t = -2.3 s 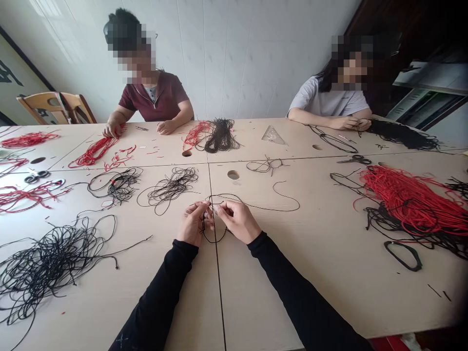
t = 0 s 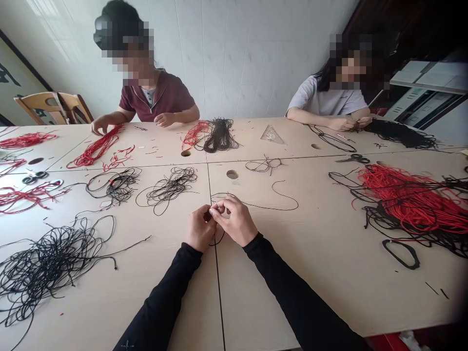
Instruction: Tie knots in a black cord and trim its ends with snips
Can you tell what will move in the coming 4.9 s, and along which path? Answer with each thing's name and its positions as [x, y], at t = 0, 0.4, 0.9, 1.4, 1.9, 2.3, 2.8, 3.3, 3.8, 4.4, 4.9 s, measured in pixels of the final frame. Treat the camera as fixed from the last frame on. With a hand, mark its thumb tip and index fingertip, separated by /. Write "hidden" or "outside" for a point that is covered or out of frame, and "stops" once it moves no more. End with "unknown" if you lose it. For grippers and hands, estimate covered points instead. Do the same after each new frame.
left hand: [220, 215]/[219, 219] [222, 216]/[222, 219] [221, 206]/[216, 212] [220, 205]/[214, 213] [218, 206]/[212, 213] [219, 207]/[213, 212] [219, 208]/[212, 214] [217, 204]/[213, 210] [215, 203]/[212, 209] stops
right hand: [214, 210]/[212, 212] [215, 213]/[215, 210] [223, 199]/[224, 206] [219, 203]/[219, 206] [225, 203]/[215, 200] [224, 201]/[219, 195] [224, 205]/[219, 190] [218, 205]/[218, 198] [217, 206]/[219, 204] [218, 206]/[216, 205] [216, 206]/[214, 207]

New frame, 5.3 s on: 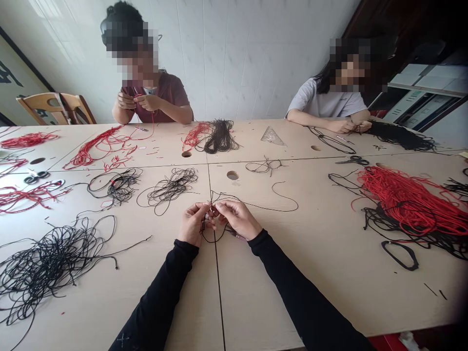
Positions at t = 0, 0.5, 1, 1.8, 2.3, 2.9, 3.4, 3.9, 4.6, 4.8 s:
left hand: [213, 202]/[210, 209] [215, 203]/[213, 210] [215, 203]/[213, 209] [216, 204]/[214, 211] [214, 203]/[213, 207] [208, 200]/[208, 202] [193, 196]/[192, 202] [219, 205]/[218, 209] stops
right hand: [216, 206]/[212, 213] [218, 205]/[216, 211] [218, 205]/[216, 211] [218, 204]/[217, 211] [216, 206]/[217, 209] [216, 208]/[218, 211] [225, 200]/[226, 206] [227, 198]/[227, 203] [220, 201]/[221, 206] [218, 204]/[219, 208]

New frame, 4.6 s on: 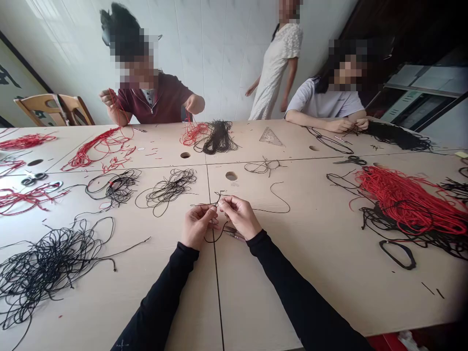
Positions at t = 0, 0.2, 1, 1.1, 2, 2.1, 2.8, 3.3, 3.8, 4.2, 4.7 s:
left hand: [220, 206]/[217, 209] [218, 206]/[216, 210] [208, 200]/[209, 204] [213, 203]/[212, 206] [218, 207]/[215, 208] [218, 207]/[215, 208] [214, 205]/[213, 207] [211, 204]/[209, 207] [218, 207]/[216, 210] [217, 206]/[217, 210] [212, 203]/[212, 205]

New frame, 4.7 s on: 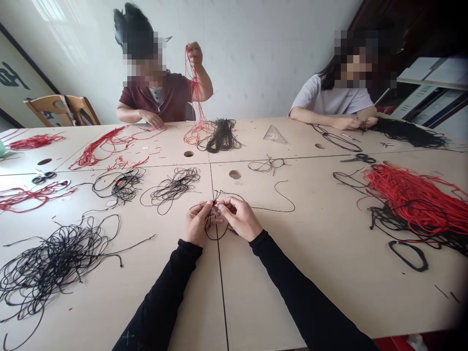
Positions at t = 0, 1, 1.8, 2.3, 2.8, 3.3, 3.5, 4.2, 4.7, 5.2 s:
left hand: [216, 201]/[216, 204] [215, 201]/[215, 205] [219, 203]/[218, 207] [217, 203]/[216, 210] [215, 202]/[216, 207] [215, 202]/[213, 207] [214, 201]/[212, 207] [224, 210]/[222, 217] [222, 205]/[219, 208] [222, 206]/[219, 208]
right hand: [218, 206]/[218, 208] [221, 204]/[221, 208] [219, 205]/[218, 205] [221, 206]/[219, 209] [221, 205]/[219, 209] [219, 206]/[218, 211] [220, 205]/[220, 210] [223, 203]/[222, 205] [225, 197]/[226, 200] [222, 201]/[222, 205]

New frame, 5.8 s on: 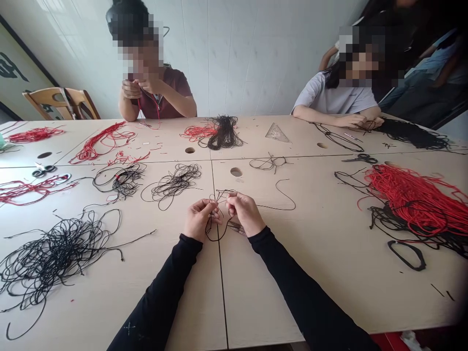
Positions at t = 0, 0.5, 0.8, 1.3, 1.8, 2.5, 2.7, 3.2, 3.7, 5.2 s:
left hand: [219, 202]/[217, 206] [215, 198]/[212, 202] [212, 196]/[209, 201] [215, 201]/[213, 205] [211, 197]/[208, 200] [225, 202]/[220, 206] [226, 202]/[221, 205] [223, 201]/[218, 204] [224, 201]/[218, 205] [214, 196]/[210, 200]
right hand: [228, 199]/[227, 200] [228, 193]/[231, 205] [232, 192]/[237, 195] [228, 194]/[228, 199] [217, 205]/[217, 205] [224, 198]/[223, 194] [223, 197]/[227, 196] [222, 198]/[219, 198] [222, 199]/[219, 200] [221, 198]/[220, 204]

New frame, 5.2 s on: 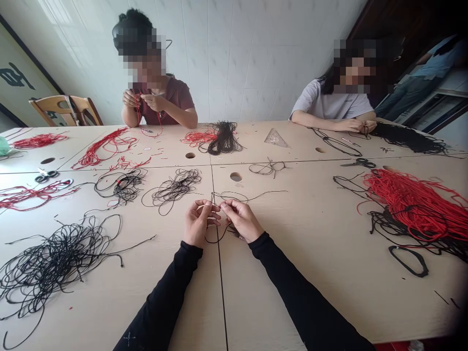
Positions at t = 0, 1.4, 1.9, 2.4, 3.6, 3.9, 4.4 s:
thin black cord: [216, 206] [217, 207] [219, 206] [216, 207] [221, 203] [227, 211] [221, 208]
left hand: [214, 201]/[210, 205] [206, 198]/[204, 204] [214, 201]/[217, 206] [214, 202]/[212, 207] [217, 207]/[212, 210] [232, 219]/[223, 223] [227, 211]/[222, 213]
right hand: [221, 204]/[219, 209] [220, 207]/[219, 212] [222, 204]/[221, 208] [221, 206]/[218, 211] [238, 196]/[235, 195] [230, 198]/[226, 192] [225, 206]/[223, 206]

